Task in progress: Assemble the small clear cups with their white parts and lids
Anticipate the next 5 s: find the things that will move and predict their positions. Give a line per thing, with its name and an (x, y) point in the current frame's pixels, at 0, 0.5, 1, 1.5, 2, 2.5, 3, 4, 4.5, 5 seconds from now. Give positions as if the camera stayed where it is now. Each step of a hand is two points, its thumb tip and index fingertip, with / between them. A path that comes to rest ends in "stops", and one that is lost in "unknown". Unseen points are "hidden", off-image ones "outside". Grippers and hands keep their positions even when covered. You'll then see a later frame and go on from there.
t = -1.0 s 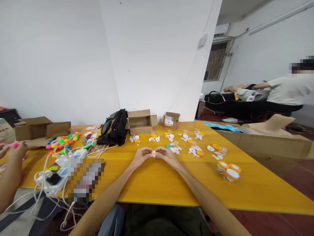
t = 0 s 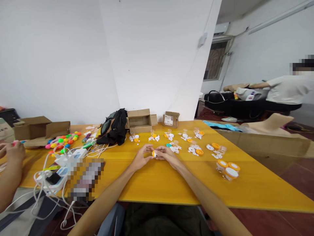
right hand: (154, 152)/(155, 151) (153, 153)/(154, 149) (154, 152)/(155, 150) (154, 152)/(154, 148) (153, 153)/(154, 152) (150, 158)/(153, 156) (154, 150)/(151, 149) (152, 153)/(151, 149) (152, 152)/(152, 155) (153, 150)/(154, 153)

